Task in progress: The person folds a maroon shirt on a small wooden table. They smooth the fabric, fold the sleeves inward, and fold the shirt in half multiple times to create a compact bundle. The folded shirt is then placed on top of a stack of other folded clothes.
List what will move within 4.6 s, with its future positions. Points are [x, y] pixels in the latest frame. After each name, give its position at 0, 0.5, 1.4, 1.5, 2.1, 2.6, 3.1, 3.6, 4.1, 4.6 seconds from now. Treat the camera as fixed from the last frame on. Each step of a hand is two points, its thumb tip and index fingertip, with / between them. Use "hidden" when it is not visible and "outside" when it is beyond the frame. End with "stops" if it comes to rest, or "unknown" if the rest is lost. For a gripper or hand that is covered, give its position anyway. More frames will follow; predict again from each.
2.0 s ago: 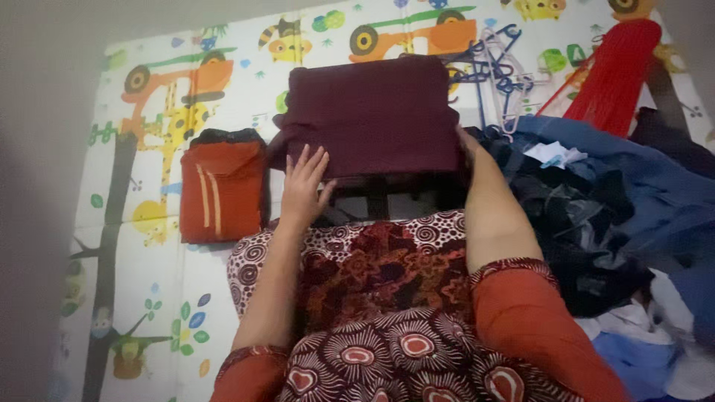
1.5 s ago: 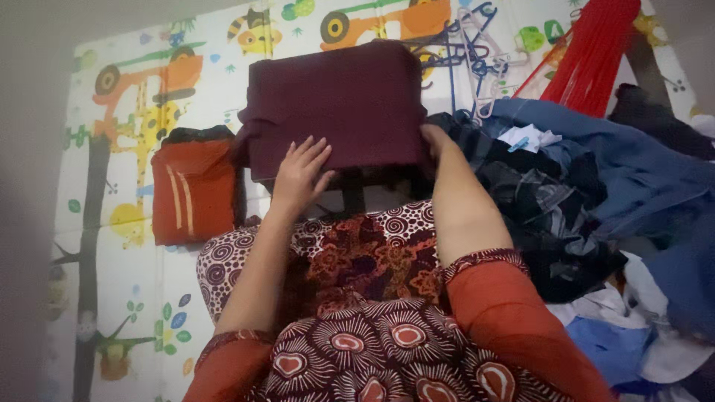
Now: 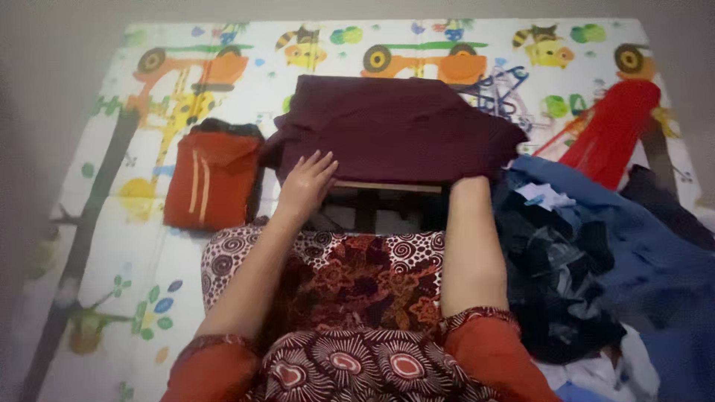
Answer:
maroon shirt: [385, 132] [399, 125] [353, 126] [354, 125] [362, 123] [373, 125] [371, 135] [364, 141] [363, 134] [368, 130]
left hand: [330, 180]/[334, 160] [336, 170]/[339, 158] [259, 139]/[245, 138] [259, 137]/[257, 144] [280, 162]/[245, 134] [315, 76]/[300, 93] [318, 65]/[304, 53] [319, 70]/[293, 53] [315, 68]/[285, 52] [316, 66]/[284, 48]
right hand: [449, 135]/[460, 113] [482, 120]/[501, 97] [373, 110]/[378, 101] [344, 108]/[356, 85] [369, 81]/[387, 54] [362, 73]/[369, 50] [370, 64]/[374, 58] [339, 53]/[341, 46] [339, 45]/[338, 31] [349, 47]/[360, 39]

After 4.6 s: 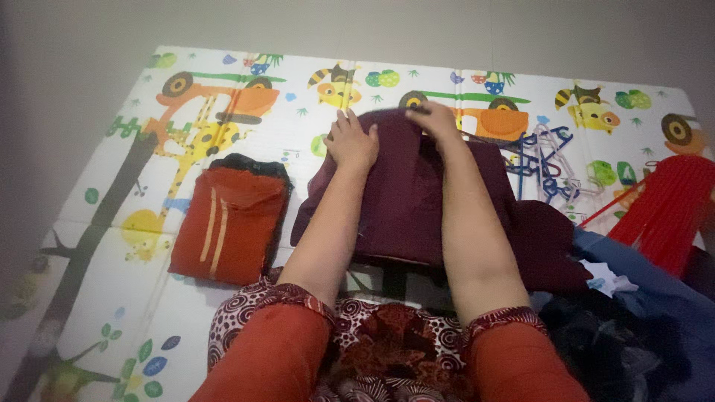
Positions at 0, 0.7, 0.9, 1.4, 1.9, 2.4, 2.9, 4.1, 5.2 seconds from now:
maroon shirt: [413, 192] [420, 194] [419, 189] [418, 197] [418, 197] [415, 197] [418, 205] [419, 207] [413, 209]
left hand: [374, 128]/[345, 109] [354, 117]/[351, 118] [353, 117]/[350, 116] [346, 117]/[343, 116] [342, 117]/[339, 119] [338, 117]/[335, 119] [396, 131]/[390, 130] [396, 147]/[384, 126] [394, 151]/[382, 131]
right hand: [406, 115]/[414, 109] [414, 119]/[426, 118] [414, 116]/[423, 101] [408, 132]/[416, 121] [409, 130]/[414, 114] [410, 128]/[422, 111] [414, 126]/[420, 108] [415, 131]/[417, 117] [410, 135]/[403, 128]

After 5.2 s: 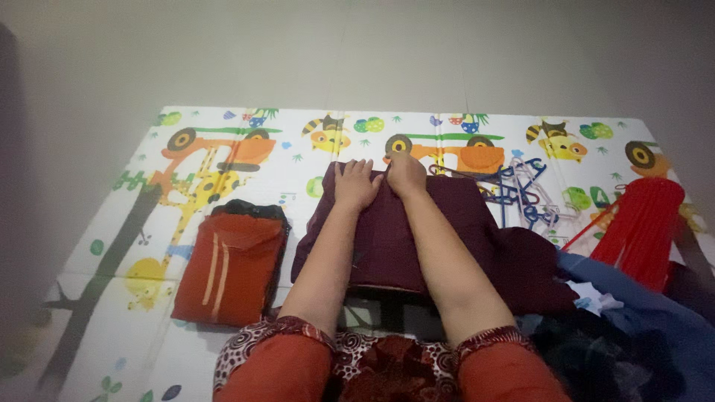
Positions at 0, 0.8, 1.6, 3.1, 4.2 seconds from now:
maroon shirt: [402, 229] [422, 218] [417, 212] [414, 214] [409, 217]
left hand: [380, 177]/[368, 160] [321, 176]/[355, 192] [346, 178]/[342, 184] [344, 190]/[332, 187] [370, 197]/[363, 175]
right hand: [394, 161]/[387, 156] [425, 229]/[396, 217] [425, 192]/[423, 193] [405, 220]/[404, 197] [405, 210]/[415, 183]

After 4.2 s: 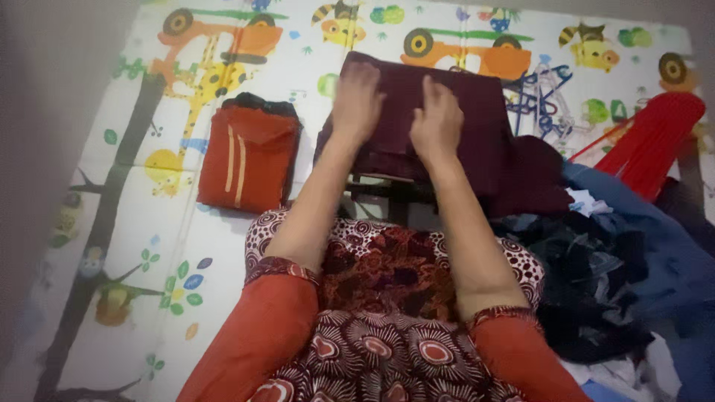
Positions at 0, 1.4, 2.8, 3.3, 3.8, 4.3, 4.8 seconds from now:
maroon shirt: [419, 121] [434, 114] [432, 133] [434, 127] [417, 127] [413, 119] [415, 127]
left hand: [378, 97]/[370, 70] [399, 136]/[374, 92] [368, 15]/[367, 11] [320, 112]/[318, 115] [306, 94]/[307, 97] [325, 60]/[331, 63] [334, 42]/[330, 52]
right hand: [416, 112]/[429, 81] [514, 112]/[516, 109] [541, 81]/[547, 77] [568, 191]/[558, 164] [552, 184]/[554, 171] [421, 108]/[432, 82] [355, 118]/[362, 81]

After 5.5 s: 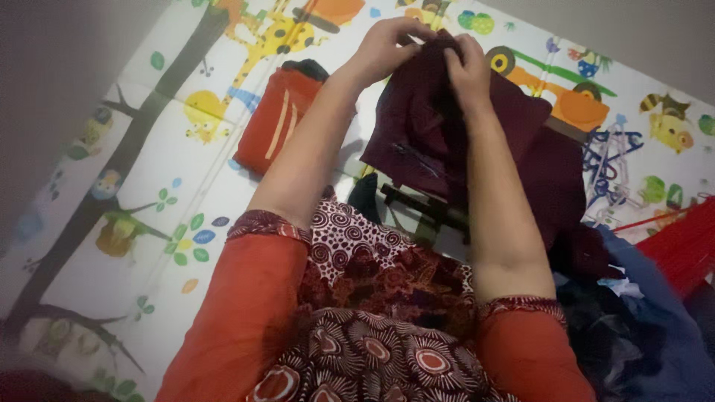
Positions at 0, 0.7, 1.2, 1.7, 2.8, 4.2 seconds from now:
maroon shirt: [480, 140] [523, 161] [535, 169] [523, 174] [492, 152] [482, 139]
left hand: [414, 53]/[428, 36] [443, 179]/[452, 148] [448, 217]/[465, 205] [441, 198]/[462, 173] [393, 130]/[385, 121] [417, 103]/[407, 89]
right hand: [444, 52]/[450, 44] [528, 83]/[515, 62] [576, 98]/[555, 57] [544, 92]/[515, 72] [452, 111]/[451, 97] [484, 74]/[487, 63]

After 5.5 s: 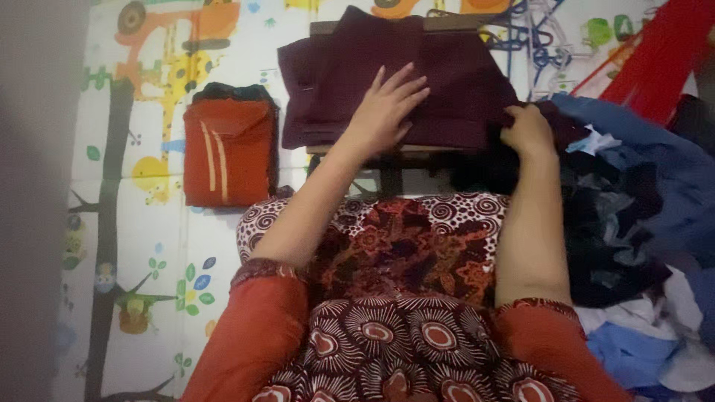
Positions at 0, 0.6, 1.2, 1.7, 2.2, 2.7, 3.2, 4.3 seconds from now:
maroon shirt: [402, 89] [418, 102] [409, 102] [410, 101] [406, 89] [402, 93] [397, 92] [410, 95]
left hand: [405, 123]/[428, 88] [396, 84]/[397, 59] [397, 105]/[413, 81] [404, 93]/[407, 82] [436, 149]/[439, 109] [352, 118]/[342, 88] [317, 79]/[305, 78] [290, 38]/[273, 28]
right hand: [506, 132]/[509, 110] [503, 71]/[532, 36] [466, 108]/[466, 98] [475, 90]/[480, 67] [475, 97]/[487, 92] [456, 64]/[469, 46] [399, 58]/[408, 53] [364, 108]/[365, 75]

